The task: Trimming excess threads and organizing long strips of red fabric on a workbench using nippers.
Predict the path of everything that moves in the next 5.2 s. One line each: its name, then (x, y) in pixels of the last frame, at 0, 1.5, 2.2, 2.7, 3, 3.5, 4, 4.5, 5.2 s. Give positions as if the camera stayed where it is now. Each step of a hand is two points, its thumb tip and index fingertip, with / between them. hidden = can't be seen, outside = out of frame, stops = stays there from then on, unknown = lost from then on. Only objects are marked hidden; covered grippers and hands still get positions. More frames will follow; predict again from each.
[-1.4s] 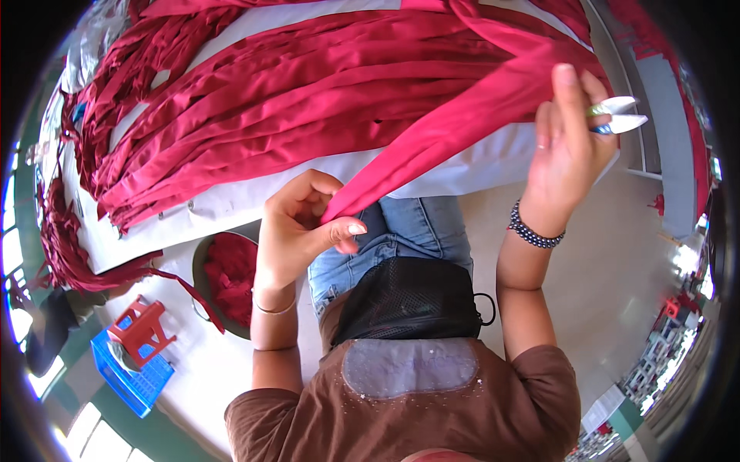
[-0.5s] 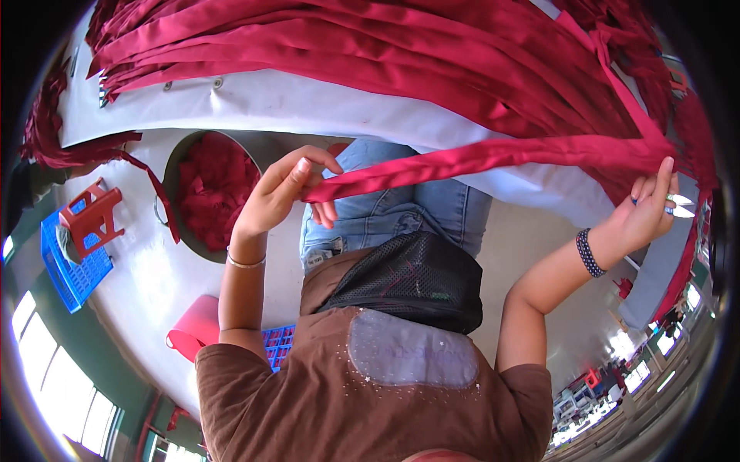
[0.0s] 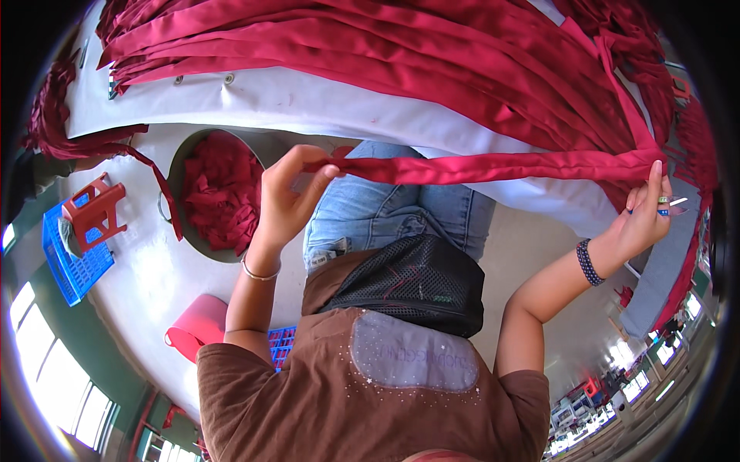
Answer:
metal thread nippers: (669, 207) (639, 213) (534, 233) (543, 219) (548, 210) (542, 202) (543, 212) (537, 206) (532, 207)
long red fabric strip: (509, 166) (567, 174) (551, 136) (551, 124) (551, 131) stops
left hand: (335, 169)/(327, 158) (227, 205)/(226, 201) (520, 159)/(520, 173) (535, 185)/(533, 157) (534, 190)/(533, 155) (531, 194)/(532, 157) (531, 194)/(532, 160) (533, 194)/(530, 161) (527, 177)/(531, 159)
right hand: (655, 163)/(653, 166) (629, 177)/(624, 185) (508, 214)/(507, 205) (548, 225)/(563, 206) (531, 214)/(566, 201) (529, 209)/(561, 199) (529, 210)/(562, 200) (524, 213)/(557, 202) (511, 210)/(548, 198)

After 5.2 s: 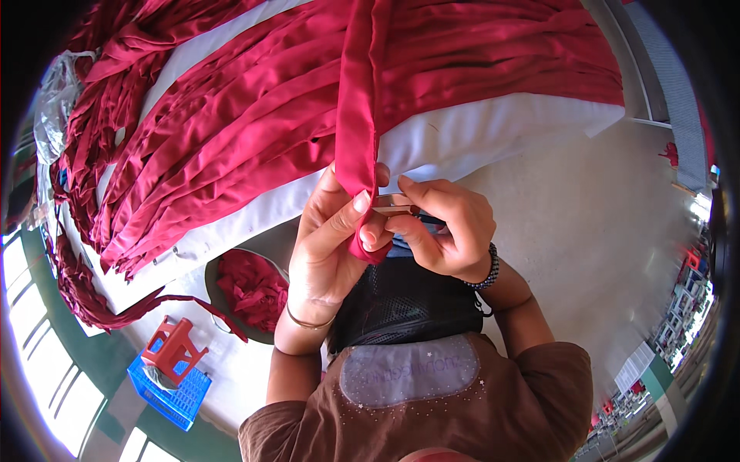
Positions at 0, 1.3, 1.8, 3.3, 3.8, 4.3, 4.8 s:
metal thread nippers: (398, 207) (413, 173) (388, 158) (406, 185) (427, 174) (439, 171) (449, 184)
long red fabric strip: (357, 127) (347, 116) (344, 119) (355, 123) (356, 119) (380, 130) (369, 138)
left hand: (356, 194)/(365, 162) (361, 181)/(370, 156) (353, 179)/(351, 164) (342, 173)/(364, 175) (349, 175)/(370, 169) (345, 223)/(371, 199) (399, 228)/(386, 213)
right hand: (381, 225)/(406, 186) (404, 180)/(417, 152) (388, 176)/(403, 145) (383, 197)/(396, 160) (399, 187)/(405, 154) (389, 177)/(398, 176) (408, 203)/(403, 182)

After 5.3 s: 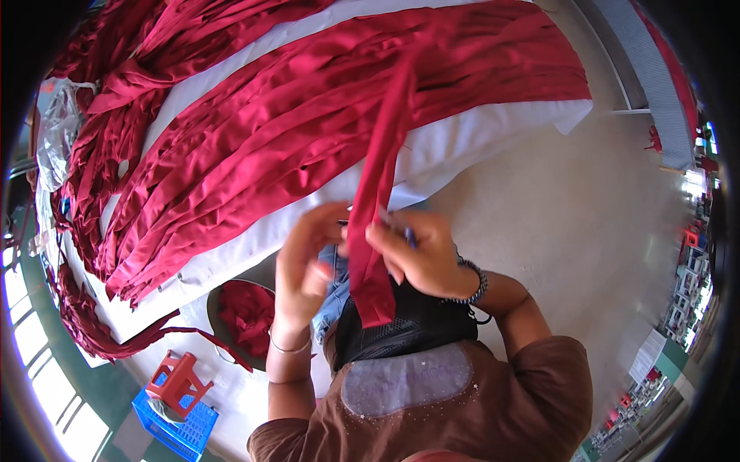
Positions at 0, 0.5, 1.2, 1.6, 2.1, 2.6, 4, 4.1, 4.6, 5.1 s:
metal thread nippers: (400, 231) (479, 181) (428, 239) (415, 310) (520, 143) (487, 162) (477, 145) (483, 142) (512, 142) (537, 163)
long red fabric strip: (377, 179) (404, 171) (391, 182) (415, 208) (438, 215) (432, 217) (413, 190) (422, 192) (423, 214) (412, 208)
left hand: (343, 268)/(348, 210) (372, 218)/(369, 216) (328, 211)/(367, 186) (430, 187)/(433, 188) (431, 284)/(412, 282) (431, 305)/(415, 299) (418, 229)/(426, 197) (416, 230)/(421, 211) (395, 259)/(417, 248) (340, 247)/(346, 236)
right hand: (370, 230)/(359, 233) (461, 182)/(425, 181) (392, 232)/(394, 237) (401, 321)/(392, 319) (484, 137)/(480, 122) (451, 148)/(461, 141) (444, 148)/(433, 129) (466, 143)/(436, 131) (479, 152)/(461, 116) (492, 151)/(482, 122)

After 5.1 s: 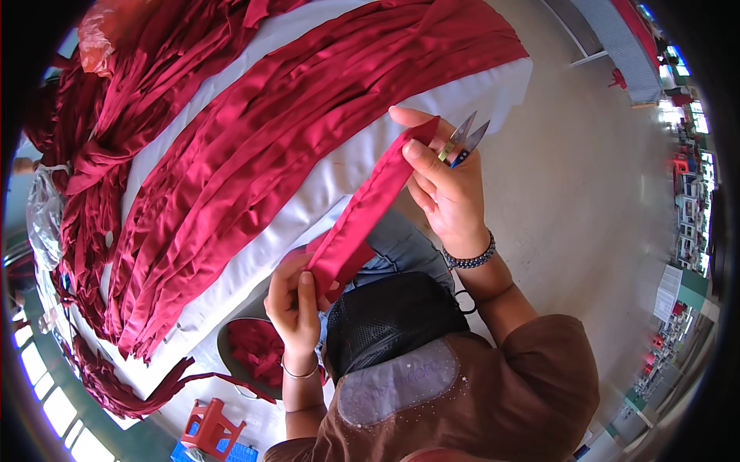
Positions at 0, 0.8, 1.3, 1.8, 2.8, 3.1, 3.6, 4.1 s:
metal thread nippers: (462, 142) (623, 60) (490, 104) (471, 97) (440, 88) (344, 13) (395, 74) (355, 175)
long red fabric strip: (361, 219) (431, 208) (376, 195) (391, 150) (238, 266) (142, 204) (159, 171) hidden
left hand: (304, 271)/(308, 260) (293, 312)/(294, 312) (299, 295)/(309, 283) (231, 307)/(239, 300) (179, 377)/(178, 369) (104, 348)/(110, 344) (105, 327)/(98, 342) (111, 164)/(108, 158)
right hand: (409, 145)/(397, 119) (633, 42)/(611, 20) (438, 117)/(441, 95) outside (406, 83)/(397, 75) (335, 12)/(318, 3) (351, 81)/(339, 64) (325, 164)/(326, 171)

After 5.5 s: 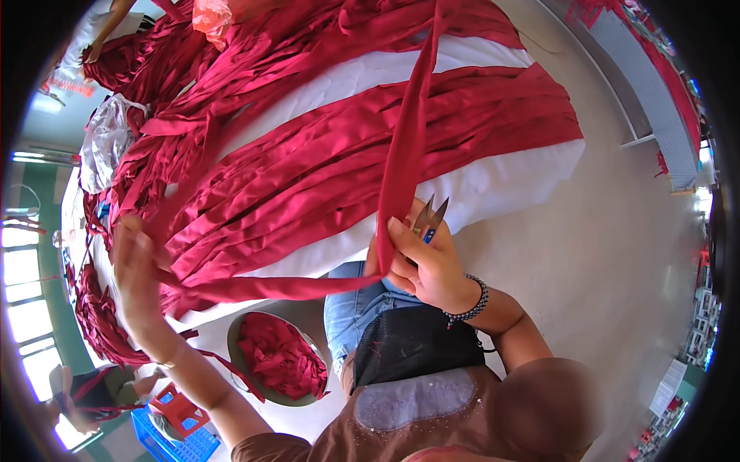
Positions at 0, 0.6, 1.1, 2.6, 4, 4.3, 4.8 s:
metal thread nippers: (429, 221) (413, 275) (426, 202) (431, 184) (443, 176) (447, 169) (451, 171)
long red fabric strip: (393, 208) (380, 234) (373, 228) (356, 246) (357, 249) (357, 244) (361, 249)
left hand: (139, 226)/(148, 217) (363, 314)/(345, 259) (338, 306)/(346, 313) (311, 333)/(309, 331) (310, 330)/(308, 326) (303, 320)/(308, 319) (317, 336)/(316, 326)
right hand: (395, 220)/(383, 227) (366, 285)/(359, 271) (390, 203)/(390, 209) (394, 187)/(406, 196) (408, 177)/(412, 184) (411, 175)/(410, 168) (410, 175)/(410, 168)

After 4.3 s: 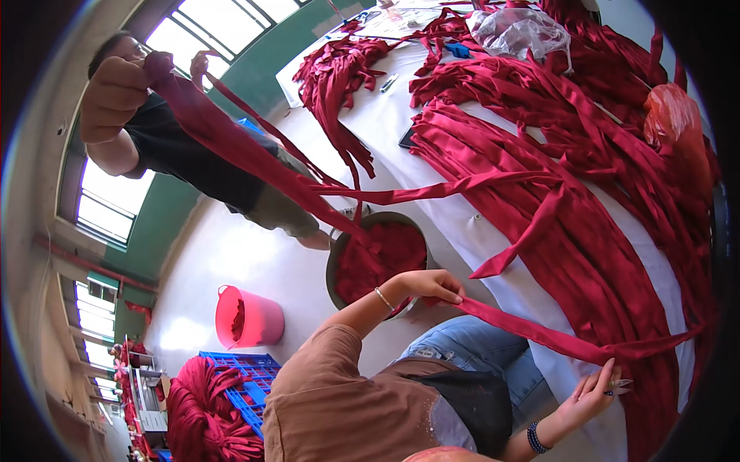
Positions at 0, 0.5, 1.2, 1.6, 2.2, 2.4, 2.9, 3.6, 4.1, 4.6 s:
metal thread nippers: (616, 388) (616, 392) (616, 387) (614, 386) (597, 348) (597, 343) (595, 341) (590, 382) (584, 373) (579, 368)
long red fabric strip: (549, 338) (544, 342) (549, 330) (542, 342) (565, 293) (601, 292) (622, 292) (578, 338) (561, 334) (607, 341)
left hand: (459, 303)/(459, 306) (442, 318)/(450, 314) (447, 264)/(453, 263) (419, 309)/(438, 302) (454, 298)/(460, 297) (484, 309)/(489, 311) (510, 327)/(513, 330) (442, 292)/(441, 295) (442, 303)/(440, 300) (524, 324)/(528, 320)
right hand: (611, 363)/(611, 357) (611, 363)/(611, 358) (611, 361)/(609, 357) (609, 361)/(606, 358) (595, 334)/(599, 332) (595, 333)/(595, 335) (591, 331)/(589, 339) (594, 356)/(588, 356) (582, 348)/(573, 356) (575, 352)/(568, 352)

